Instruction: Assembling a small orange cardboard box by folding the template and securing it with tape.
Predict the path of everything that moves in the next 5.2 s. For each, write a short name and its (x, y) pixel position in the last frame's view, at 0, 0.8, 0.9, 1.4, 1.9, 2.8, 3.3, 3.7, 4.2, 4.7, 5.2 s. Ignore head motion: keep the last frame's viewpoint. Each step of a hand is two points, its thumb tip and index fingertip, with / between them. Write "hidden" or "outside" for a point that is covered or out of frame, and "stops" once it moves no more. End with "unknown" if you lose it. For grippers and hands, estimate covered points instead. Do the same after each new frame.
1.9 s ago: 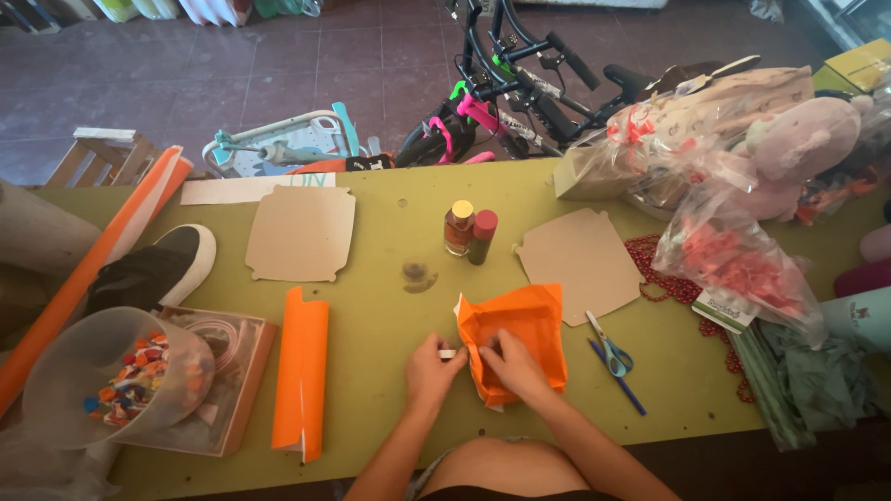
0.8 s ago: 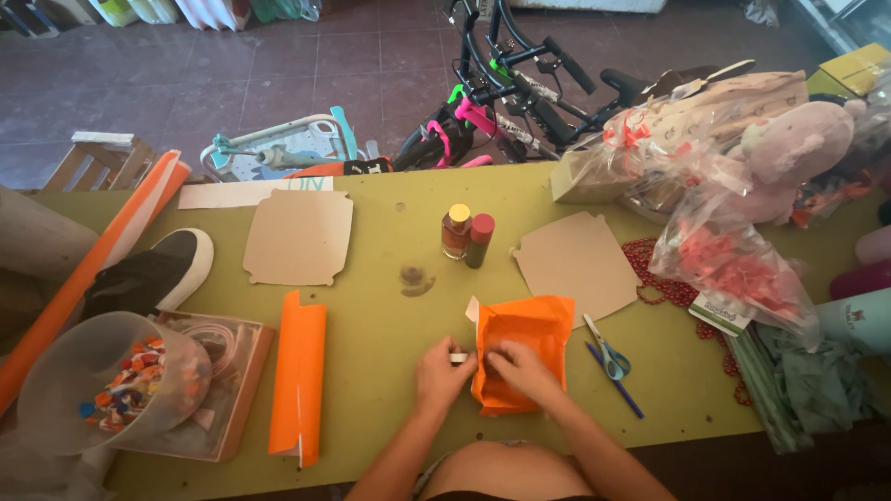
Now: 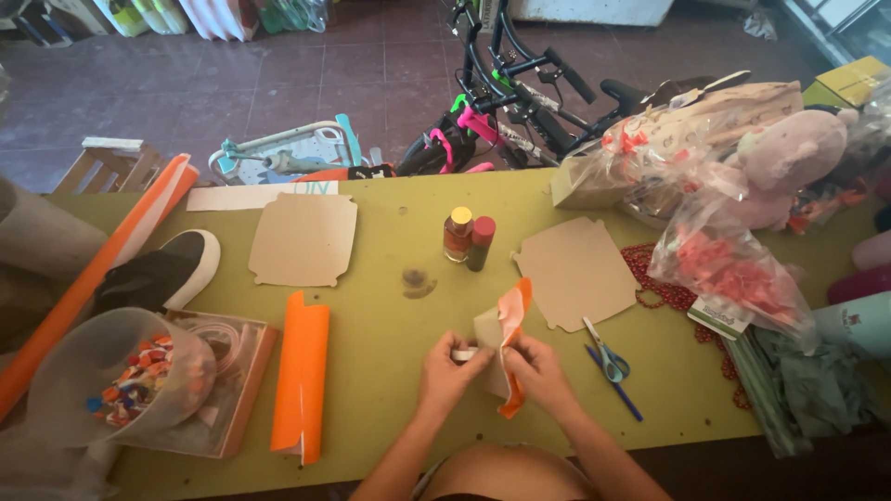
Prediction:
cardboard box lined with orange paper: (503, 345) (509, 348) (512, 351) (513, 360) (509, 365) (507, 375) stops
small white tape roll: (464, 354) (469, 352) (471, 354) (473, 363) (478, 364) (499, 368) (501, 371) (504, 368) (506, 367) (504, 365) (501, 363)
blue-handled scissors: (607, 354) (607, 354) (607, 354) (607, 354) (607, 354) (609, 352) (564, 418) (552, 408) stops
left hand: (489, 352)/(461, 362) (491, 356)/(462, 362) (494, 359)/(465, 362) (497, 365)/(472, 365) (495, 367)/(473, 367) (514, 378)/(496, 368) (516, 375)/(498, 370) (518, 370)/(501, 369) (520, 369)/(505, 373) (517, 366)/(501, 369) (510, 362)/(498, 368)
right hand: (508, 354)/(506, 364) (520, 355)/(506, 342) (524, 356)/(509, 341) (530, 360)/(513, 340) (529, 353)/(512, 346) (621, 377)/(610, 359) (564, 426)/(550, 416) (553, 416)/(533, 424) (542, 422)/(528, 421) (548, 416)/(528, 416) (549, 420)/(531, 416)

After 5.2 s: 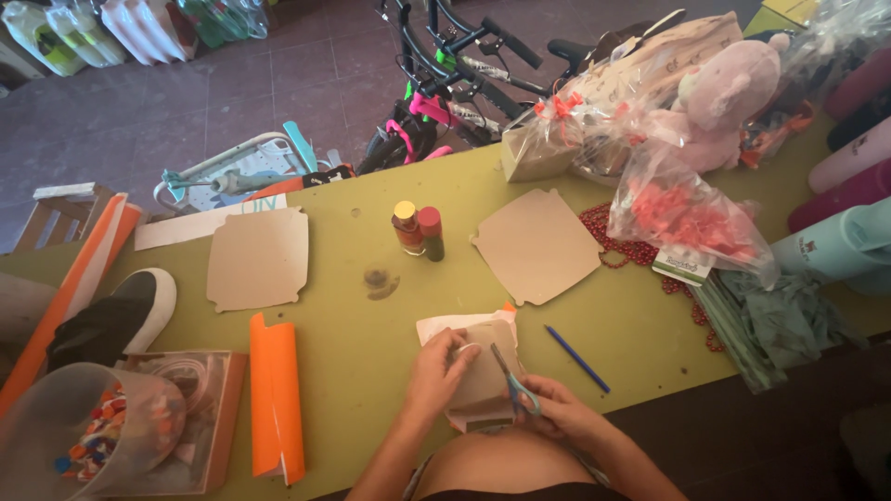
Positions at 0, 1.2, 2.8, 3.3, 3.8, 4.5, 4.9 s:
cardboard box lined with orange paper: (475, 365) (472, 373) (472, 373) (472, 373) (472, 373) (456, 338) (430, 327)
small white tape roll: (465, 349) hidden hidden hidden hidden (397, 374) (386, 374)
blue-handled scissors: (515, 385) (580, 339) stops
left hand: (473, 348)/(464, 355) (412, 383)/(414, 387) unknown
right hand: (520, 397)/(504, 396) (515, 361)/(532, 371) unknown

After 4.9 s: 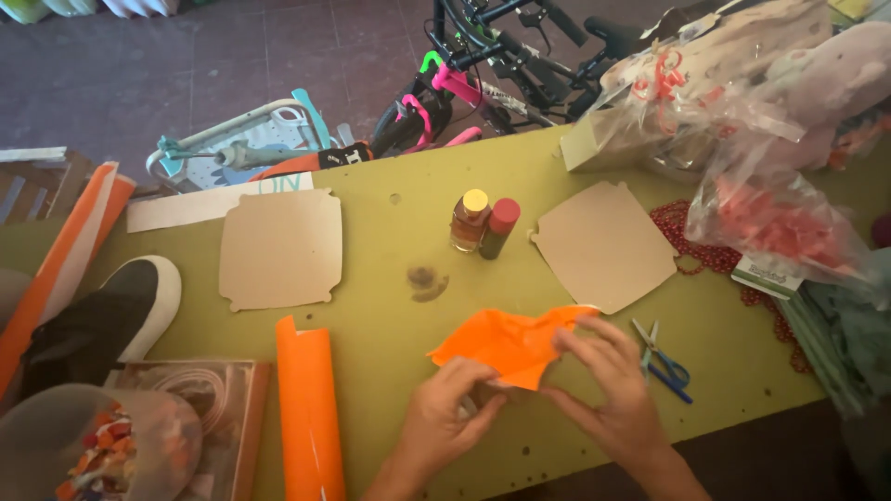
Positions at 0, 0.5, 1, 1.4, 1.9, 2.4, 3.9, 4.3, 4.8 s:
cardboard box lined with orange paper: (512, 349) (507, 336) (514, 345) (517, 364) (523, 350) (512, 352) (491, 349) (497, 352) (511, 347)
small white tape roll: (465, 408) (477, 408) (480, 414) (469, 428) hidden hidden hidden hidden hidden
left hand: (501, 395)/(495, 378) (498, 397)/(499, 390) (511, 406)/(505, 400) (519, 458)/(508, 413) (514, 424)/(510, 421) (485, 415)/(493, 416) (490, 404)/(485, 413) (479, 403)/(470, 408) (462, 405)/(440, 374)
right hand: (546, 388)/(559, 334) (538, 392)/(534, 394) (539, 418)/(531, 407) (530, 409)/(533, 377) (522, 414)/(530, 411) (546, 403)/(545, 405) (539, 406)/(527, 398) (535, 402)/(530, 403) (533, 396)/(536, 395)

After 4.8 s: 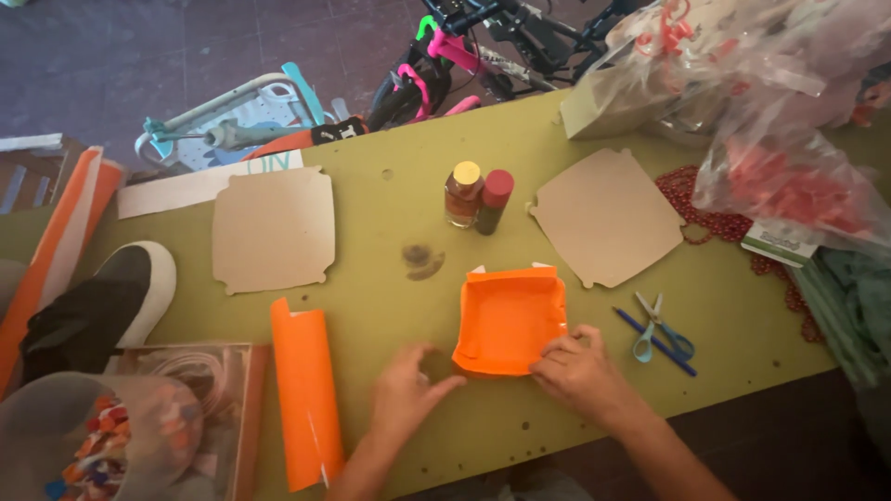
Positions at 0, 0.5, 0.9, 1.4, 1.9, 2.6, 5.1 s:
cardboard box lined with orange paper: (511, 323) (511, 323) (518, 323) (520, 327) (521, 324) (535, 316) (523, 299)
left hand: (462, 381)/(440, 351) (461, 374)/(450, 375) (476, 371)/(486, 365) (510, 376)/(511, 368) (528, 373)/(523, 383) (512, 376)/(509, 385) (581, 330)/(569, 329)
right hand: (534, 371)/(536, 370) (536, 373)/(541, 373) (530, 367)/(540, 377) (563, 385)/(559, 370) (555, 391)/(561, 380) (552, 393)/(544, 387) outside/(882, 440)

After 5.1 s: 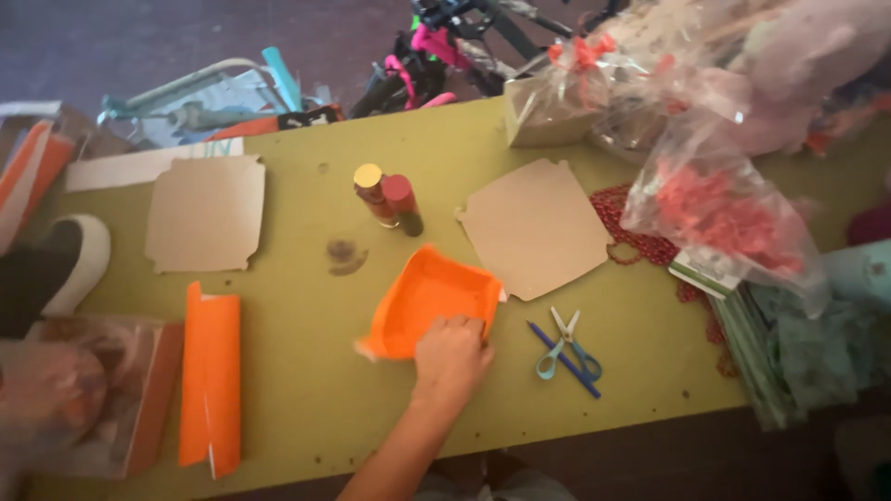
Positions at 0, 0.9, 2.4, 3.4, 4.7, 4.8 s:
cardboard box lined with orange paper: (433, 306) (424, 291) (393, 333) (387, 334) (375, 343) (375, 343)
dark spray can with red cap: (404, 205) (404, 205) (404, 205) (412, 292) (387, 323) (390, 322)
left hand: (487, 343)/(475, 341) (432, 338)/(432, 349) (369, 298)/(363, 277) (386, 379)/(361, 331) (369, 303)/(344, 271) (374, 303)/(349, 273)
right hand: outside/(617, 499) (477, 313)/(485, 320) (431, 287)/(424, 269) (386, 312)/(400, 256) (362, 221)/(385, 184) (366, 223)/(383, 186)

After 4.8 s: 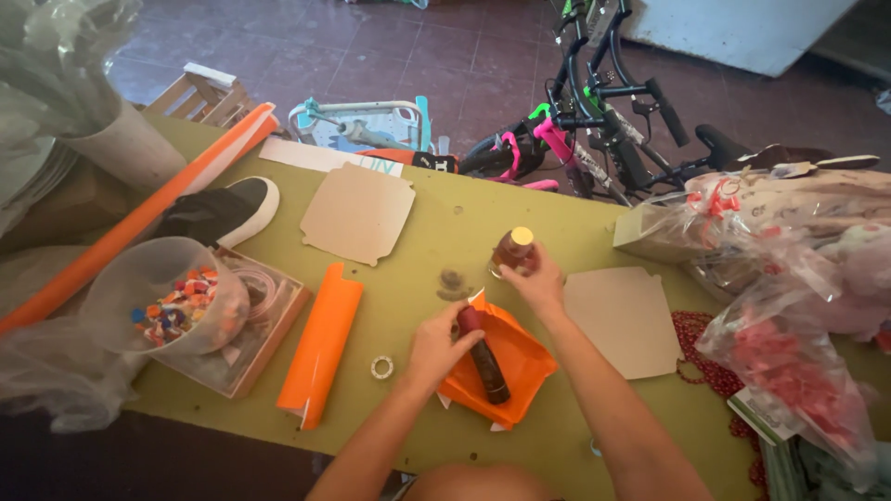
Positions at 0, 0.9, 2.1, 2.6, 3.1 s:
amber perfume bottle with gold cap: (514, 253) (504, 351) stops
left hand: (485, 335)/(468, 303) (476, 339)/(465, 313) (456, 373)/(446, 351) (453, 368)/(443, 367) (473, 298)/(478, 295)
right hand: (497, 269)/(519, 246) (497, 369)/(507, 334) (508, 315)/(505, 310) (506, 295)/(494, 290) (506, 322)/(498, 311)

